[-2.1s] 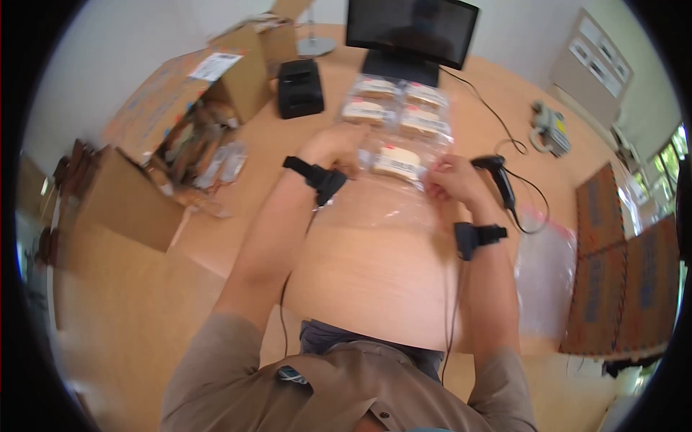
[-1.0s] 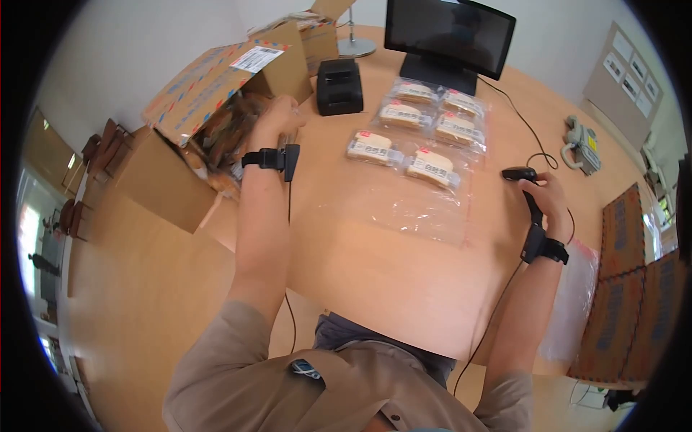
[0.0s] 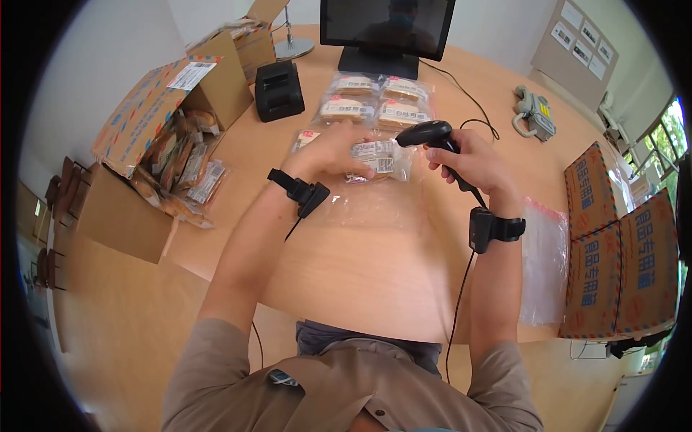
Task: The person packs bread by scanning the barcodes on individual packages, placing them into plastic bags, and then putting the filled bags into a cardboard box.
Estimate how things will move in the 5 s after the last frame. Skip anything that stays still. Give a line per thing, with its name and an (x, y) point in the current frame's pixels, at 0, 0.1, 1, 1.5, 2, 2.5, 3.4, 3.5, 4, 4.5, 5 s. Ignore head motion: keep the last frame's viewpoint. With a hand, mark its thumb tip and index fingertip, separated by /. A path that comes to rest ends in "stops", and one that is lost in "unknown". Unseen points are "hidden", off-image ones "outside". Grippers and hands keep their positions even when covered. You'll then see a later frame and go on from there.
black barcode scanner: (439, 144) (436, 147) (414, 155) (458, 147) (476, 162) stops
clear plastic bag: (365, 186) (365, 186) (365, 186) (365, 186) (365, 186) (365, 186) (355, 183) (354, 184) (354, 177) (351, 189) (338, 181)
wrapped toast slice: (378, 158) (378, 157) (370, 158) (371, 158) (372, 158) (379, 146) (461, 142) (461, 145) (443, 172) (413, 202) (342, 187)
left hand: (371, 177)/(377, 141) (370, 176)/(376, 141) (366, 155)/(358, 147) (365, 154)/(357, 145) (365, 154)/(358, 145) (369, 133)/(376, 127) (417, 201)/(399, 196) (419, 209)/(398, 202) (405, 185)/(384, 190) (416, 184)/(403, 188) (408, 182)/(401, 189)
right hand: (430, 153)/(435, 155) (428, 156)/(433, 159) (409, 167)/(423, 168) (448, 152)/(454, 155) (468, 162)/(475, 166) (471, 139)/(486, 137) (477, 120)/(464, 123) (474, 127)/(462, 131) (457, 165)/(448, 143) (412, 185)/(404, 182) (399, 181)/(389, 173)

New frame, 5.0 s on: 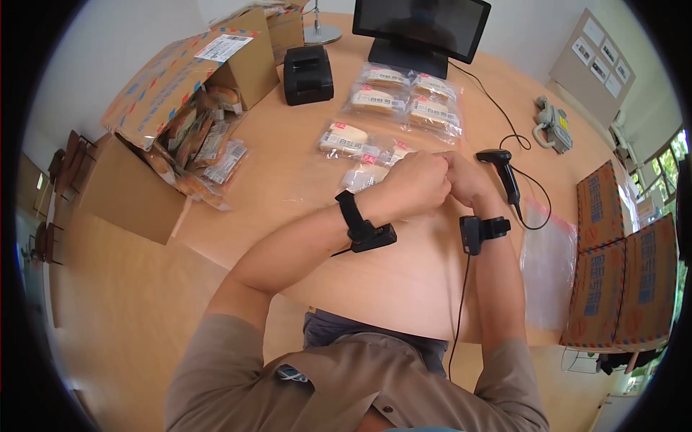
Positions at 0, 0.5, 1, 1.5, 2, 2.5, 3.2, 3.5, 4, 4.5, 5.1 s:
black barcode scanner: (503, 171) (503, 171) (503, 171) (503, 171) (503, 171) (503, 171) (498, 167) (499, 167) (482, 147) (460, 151) (460, 157)
clear plastic bag: (373, 173) (365, 172) (375, 177) (378, 178) (388, 187) stops
wrapped toast slice: (365, 178) (331, 180) (335, 184) (342, 186) (371, 199) stops
wrapped toast slice: hidden hidden hidden hidden hidden (227, 119) (418, 146) (415, 158) (414, 161) (419, 144) (417, 142)
left hand: (441, 180)/(432, 187) (444, 173)/(433, 177) (344, 151)/(335, 131) (340, 189)/(335, 152) (227, 152)/(214, 137) (215, 128)/(213, 113) (407, 129)/(416, 128) (399, 138)/(411, 135) (409, 154)/(414, 127) (405, 141)/(408, 136) (404, 141)/(406, 140)
right hand: (428, 178)/(418, 169) (413, 189)/(406, 182) (391, 193)/(369, 181) (412, 184)/(393, 178) (539, 133)/(527, 126) (517, 148)/(512, 149) (495, 168)/(505, 159) (494, 170)/(500, 170) (477, 153)/(477, 155) (455, 164)/(458, 168) (457, 167)/(464, 170)

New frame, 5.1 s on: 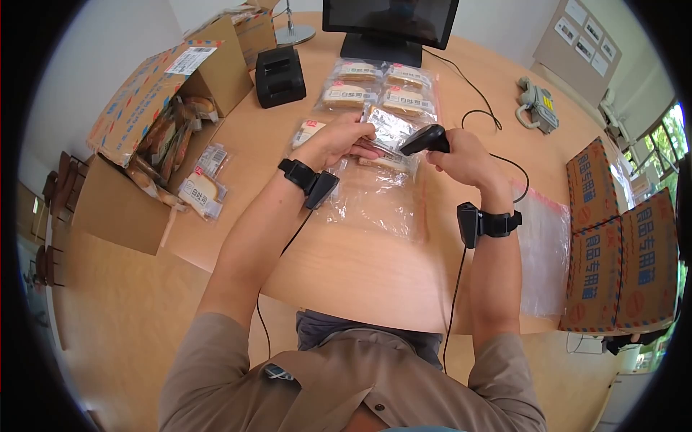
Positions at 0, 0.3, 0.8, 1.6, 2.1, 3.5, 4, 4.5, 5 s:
black barcode scanner: (434, 144) (445, 137) (487, 150) stops
clear plastic bag: (360, 183) (360, 183) (360, 183) (360, 183) (356, 180) (350, 174) stops
wrapped toast slice: (308, 133) (308, 133) (308, 133) (308, 133) (308, 133) (308, 133) (308, 133) (308, 133) (326, 140)
wrapped toast slice: (334, 195) (334, 195) (334, 195) (334, 195) (334, 195) (334, 195) (334, 195) (318, 188) (306, 183)
wrapped toast slice: (389, 133) (390, 134) (396, 135) (387, 153) (474, 134) (451, 190) (398, 198) (367, 201) (366, 196)
left hand: (375, 133)/(378, 131) (375, 133)/(378, 132) (376, 135)/(382, 128) (389, 126)/(391, 122) (418, 193)/(388, 185) (393, 192)/(377, 205) (401, 182)/(381, 193) (397, 181)/(384, 177) (318, 161)/(295, 140)
right hand: (431, 155)/(440, 157) (442, 149)/(447, 151) (478, 152)/(484, 155) (413, 131)/(397, 126) (491, 131)/(482, 122) (452, 166)/(453, 170) (424, 175)/(422, 172) (434, 155)/(437, 159) (403, 170)/(428, 165)

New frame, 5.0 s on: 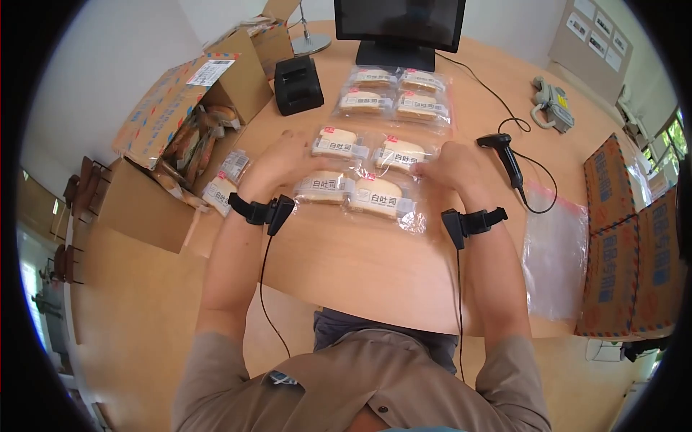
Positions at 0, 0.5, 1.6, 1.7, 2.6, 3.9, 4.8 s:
clear plastic bag: (368, 176) (369, 173) (395, 82) stops
wrapped toast slice: (339, 145) (338, 147) (371, 58) (372, 66) stops
wrapped toast slice: (403, 156) (400, 151) (424, 66) (423, 71) stops
wrapped toast slice: (322, 186) (325, 192) (365, 86) (366, 91) stops
wrapped toast slice: (381, 198) (387, 192) (413, 96) stops
clear plastic bag: (554, 259) (554, 259) (554, 259) (554, 259) (554, 259) (403, 208) (366, 216)
left hand: (334, 165)/(312, 146) (340, 184)/(309, 146) (359, 65)/(347, 58) (361, 75)/(344, 66) (363, 187)/(374, 160) (376, 213)/(382, 164) (353, 230)/(356, 184)
right hand: (418, 172)/(442, 168) (423, 165)/(435, 153) (438, 72)/(436, 73) (439, 77)/(438, 80) (553, 242)/(566, 224) (421, 193)/(428, 200) (406, 171)/(410, 153)

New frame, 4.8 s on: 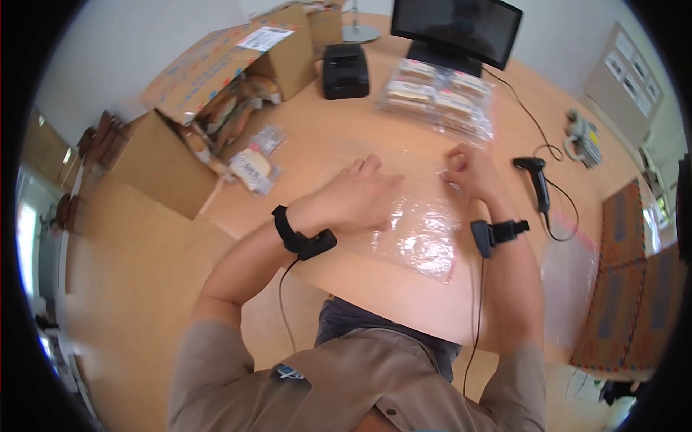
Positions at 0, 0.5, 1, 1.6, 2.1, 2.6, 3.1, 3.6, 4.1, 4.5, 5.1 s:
black barcode scanner: (536, 176) (536, 176) (536, 176) (536, 176) (536, 176) (536, 176) (520, 159) (474, 174) (525, 165) (524, 172) (536, 178)
wrapped toast slice: (253, 170) (259, 166) (259, 132) (420, 157) (427, 148) (402, 166) (411, 174) (411, 175) (413, 174) (393, 148) (468, 144)
left hand: (387, 226)/(396, 181) (272, 174)/(263, 125) (275, 121)/(273, 118) (400, 133)/(409, 130) (409, 132)/(408, 121) (409, 151)/(415, 138) (407, 167)/(420, 149) (409, 171)/(421, 152) (403, 169)/(419, 149) (394, 143)/(402, 139) (451, 160)/(466, 119)
right hand: (444, 177)/(449, 159) (444, 177)/(451, 158) (444, 177)/(451, 157) (452, 157)/(447, 157) (449, 154)/(446, 152) (540, 147)/(550, 150) (514, 157)/(515, 167) (464, 185)/(474, 191) (516, 166)/(520, 173) (518, 178)/(524, 174) (494, 151)/(476, 132)

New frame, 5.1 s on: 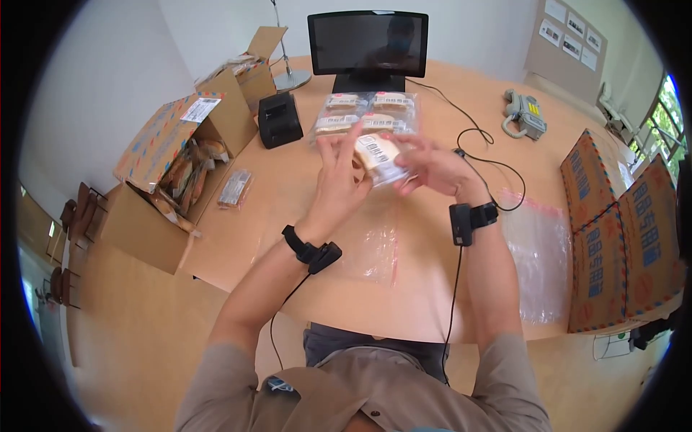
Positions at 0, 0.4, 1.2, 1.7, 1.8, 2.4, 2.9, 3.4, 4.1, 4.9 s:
black barcode scanner: (463, 160) (463, 160) (463, 160) (463, 160) (463, 160) (463, 160) (463, 160) (463, 160) (460, 167) (433, 160)
clear plastic bag: (341, 238) (335, 235) (347, 226) (336, 210) (335, 211) (342, 210) (342, 209) (343, 207) (342, 213) (342, 213)
wrapped toast slice: (382, 158) (416, 166) (379, 208) (309, 194) (309, 192) (312, 187) (309, 178) (312, 178) (301, 176) (301, 176)
wrapped toast slice: (235, 188) (235, 188) (235, 188) (235, 188) (235, 188) (235, 188) (235, 188) (235, 188) (238, 185) (363, 190)
left hand: (368, 176)/(368, 136) (380, 214)/(360, 210) (376, 186)/(373, 189) (374, 177)/(376, 176) (372, 179)/(374, 177) (316, 184)/(316, 165) (310, 191)/(292, 171) (322, 191)/(312, 168) (244, 188)/(228, 174) (366, 186)/(369, 168)
right hand: (399, 156)/(388, 145) (434, 160)/(423, 145) (392, 193)/(377, 188) (374, 188)/(362, 172) (379, 201)/(366, 191) (358, 216)/(343, 205) (360, 210)/(340, 183) (399, 174)/(396, 176) (450, 171)/(457, 169) (425, 170)/(432, 173)

